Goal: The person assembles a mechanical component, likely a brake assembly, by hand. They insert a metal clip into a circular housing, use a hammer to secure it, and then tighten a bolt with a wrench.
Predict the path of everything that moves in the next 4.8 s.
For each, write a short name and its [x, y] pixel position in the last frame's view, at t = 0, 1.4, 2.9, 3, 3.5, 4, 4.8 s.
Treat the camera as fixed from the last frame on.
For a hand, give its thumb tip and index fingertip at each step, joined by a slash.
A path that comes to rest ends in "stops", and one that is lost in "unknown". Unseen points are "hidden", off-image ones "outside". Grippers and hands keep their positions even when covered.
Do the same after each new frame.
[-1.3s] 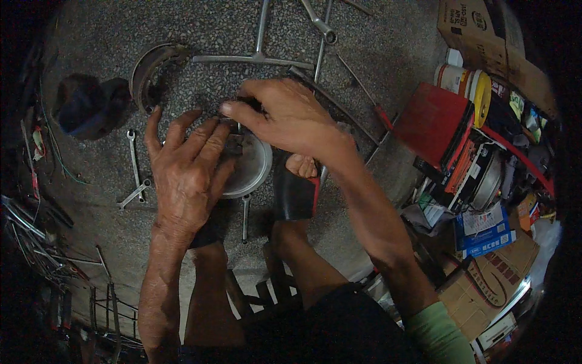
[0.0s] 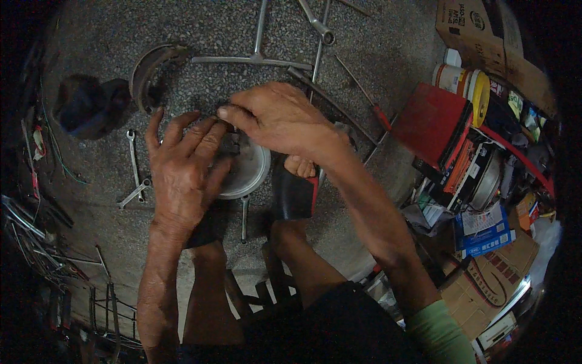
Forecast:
round metal brake backing plate: [233, 160] hidden hidden hidden hidden hidden outside

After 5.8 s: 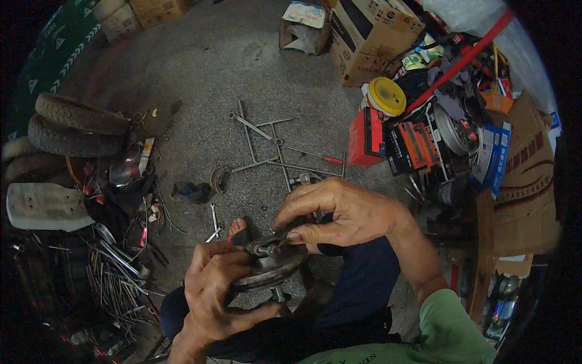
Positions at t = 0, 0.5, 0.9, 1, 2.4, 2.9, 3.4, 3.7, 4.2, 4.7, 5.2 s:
round metal brake backing plate: [266, 268] [265, 275] [262, 274] [263, 269] [253, 271] [245, 270] [240, 240] [241, 195] [195, 178] [210, 193] [221, 194]
metal brake lever arm: [266, 246] [263, 249] [260, 248] [259, 241] [260, 237] [245, 227] [251, 212] [258, 176] [222, 184] [248, 230] [249, 238]
left hand: [281, 304]/[251, 271] [279, 304]/[248, 270] [278, 302]/[248, 269] [277, 294]/[249, 267] [263, 303]/[223, 262] [226, 291]/[192, 241] [242, 279]/[202, 224] [230, 225]/[199, 207] [226, 200]/[193, 184] [228, 226]/[205, 196] [228, 221]/[192, 186]
right hand: [294, 243]/[278, 230] [283, 260]/[267, 240] [277, 257]/[271, 235] [273, 253]/[274, 230] [276, 215]/[287, 222] [265, 218]/[273, 220] [275, 185]/[284, 201] [283, 166]/[288, 178] [249, 196]/[255, 198] [238, 188]/[252, 187] [240, 189]/[261, 183]

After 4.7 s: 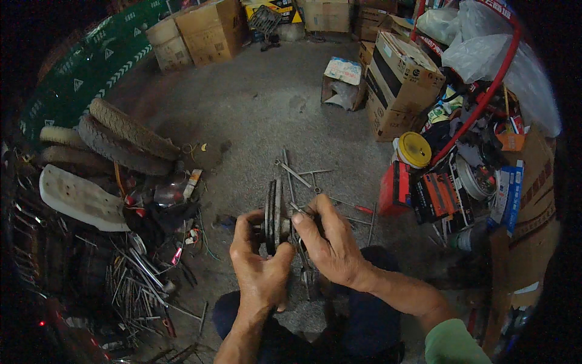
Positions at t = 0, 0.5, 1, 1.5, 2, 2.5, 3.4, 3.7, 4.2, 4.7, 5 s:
round metal brake backing plate: [275, 217] [283, 218] [294, 213] [292, 218] [280, 224] [262, 228] [274, 235] [265, 236] [262, 230] stops
metal brake lever arm: [300, 246] [300, 252] [315, 249] [310, 253] [287, 256] [279, 255] [241, 243] [249, 243] [280, 244] [284, 249] [287, 253]
small steel bolt: [296, 207] [303, 208] [309, 206] [315, 205] [310, 209] [306, 208] [313, 211] [308, 212] [305, 215] [307, 218] [309, 219]
left hand: [284, 243]/[269, 218] [284, 239]/[257, 211] [301, 239]/[270, 206] [297, 241]/[266, 199] [281, 250]/[253, 209] [265, 248]/[238, 213] [234, 238]/[251, 228] [236, 244]/[246, 227] [265, 246]/[243, 218] [266, 247]/[234, 217] [272, 250]/[244, 216]
right hand: [300, 214]/[306, 216] [301, 214]/[312, 214] [322, 206]/[327, 209] [321, 206]/[324, 213] [321, 210]/[320, 213] [311, 218]/[314, 213] [315, 220]/[311, 206] [312, 221]/[306, 207] [308, 223]/[305, 210] [282, 242]/[292, 253] [283, 238]/[289, 254]

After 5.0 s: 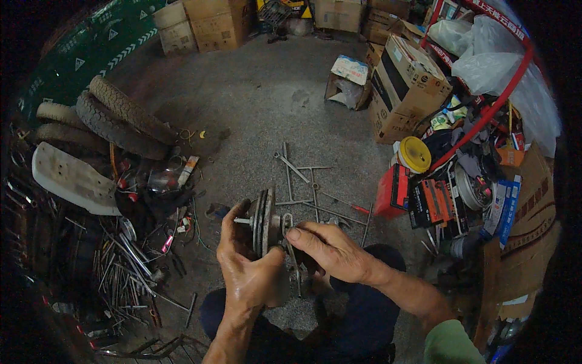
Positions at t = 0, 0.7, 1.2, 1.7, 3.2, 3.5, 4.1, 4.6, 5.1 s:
round metal brake backing plate: [265, 223] [260, 222] [262, 224] [274, 234] [273, 231] [275, 232] [272, 235] [276, 239] [278, 238]
metal brake lever arm: [291, 248] [282, 244] [281, 244] [248, 253] [300, 258] [301, 259] [296, 262] [299, 267] [300, 268]
small steel bolt: [318, 214] [320, 218] [318, 221] [335, 208] [316, 222] [311, 227] [299, 230] [303, 232] [304, 234]
left hand: [276, 244]/[248, 206] [270, 244]/[245, 211] [270, 243]/[249, 213] [238, 249]/[248, 237] [287, 250]/[262, 229] [287, 251]/[265, 232] [282, 252]/[266, 234] [285, 255]/[271, 238] [289, 254]/[274, 236]
right hand: [290, 231]/[291, 249] [320, 226]/[309, 214] [323, 227]/[310, 212] [332, 210]/[330, 211] [310, 231]/[316, 209] [308, 237]/[310, 217] [301, 242]/[299, 221] [300, 242]/[304, 225] [295, 249]/[302, 223]

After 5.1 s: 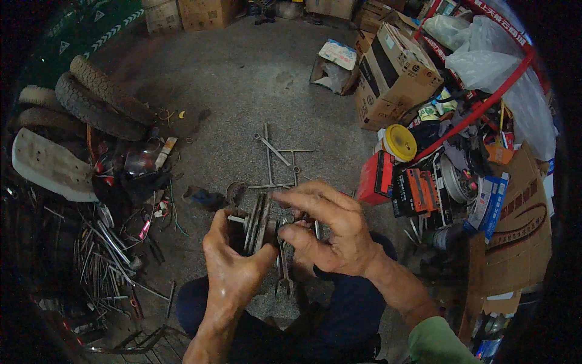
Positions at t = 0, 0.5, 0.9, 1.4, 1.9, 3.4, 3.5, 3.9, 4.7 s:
round metal brake backing plate: [258, 224] [258, 225] [259, 223] [261, 225] [261, 226] [242, 203] [247, 204] [247, 208] [243, 216]
metal brake lever arm: [283, 258] [283, 259] [282, 257] [283, 260] [282, 262] [266, 225] [278, 227] [265, 228] [237, 229]
left hand: [270, 241]/[254, 222] [270, 243]/[256, 223] [269, 240]/[252, 210] [271, 241]/[247, 208] [272, 241]/[249, 208] [259, 231]/[212, 191] [262, 232]/[206, 190] [282, 256]/[201, 241] [230, 225]/[226, 205]
right hand: [277, 236]/[285, 208] [276, 235]/[285, 215] [279, 235]/[287, 216] [285, 234]/[288, 214] [281, 236]/[287, 219] [276, 252]/[273, 233] [278, 251]/[273, 227] [302, 258]/[279, 220] [274, 253]/[264, 218]

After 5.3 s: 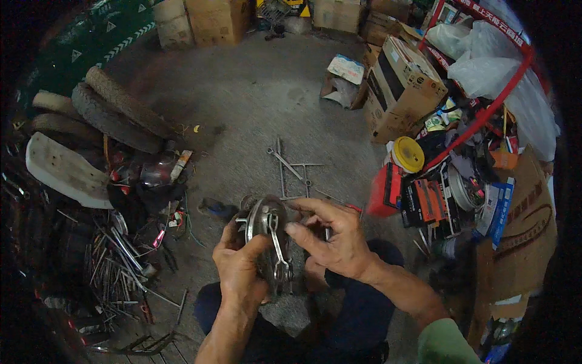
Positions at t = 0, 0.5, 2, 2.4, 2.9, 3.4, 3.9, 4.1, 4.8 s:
round metal brake backing plate: [266, 227] [275, 228] [284, 227] [296, 216] [294, 209] [295, 213] [264, 201] [266, 218] [275, 222]
metal brake lever arm: [277, 246] [290, 252] [308, 247] hidden hidden hidden [267, 214] [272, 229] [285, 232]
left hand: [268, 238]/[253, 214] [282, 240]/[268, 213] [294, 237]/[276, 212] [296, 227]/[281, 208] [297, 221]/[276, 199] [289, 219]/[273, 208] [263, 208]/[255, 193] [268, 225]/[257, 215] [279, 228]/[265, 217]
right hand: [290, 231]/[291, 207] [294, 219]/[292, 203] [303, 217]/[306, 206] [315, 208]/[317, 199] [317, 194]/[318, 185] [340, 182]/[342, 170] [342, 247]/[347, 245] [331, 260]/[341, 259] [328, 240]/[331, 236]

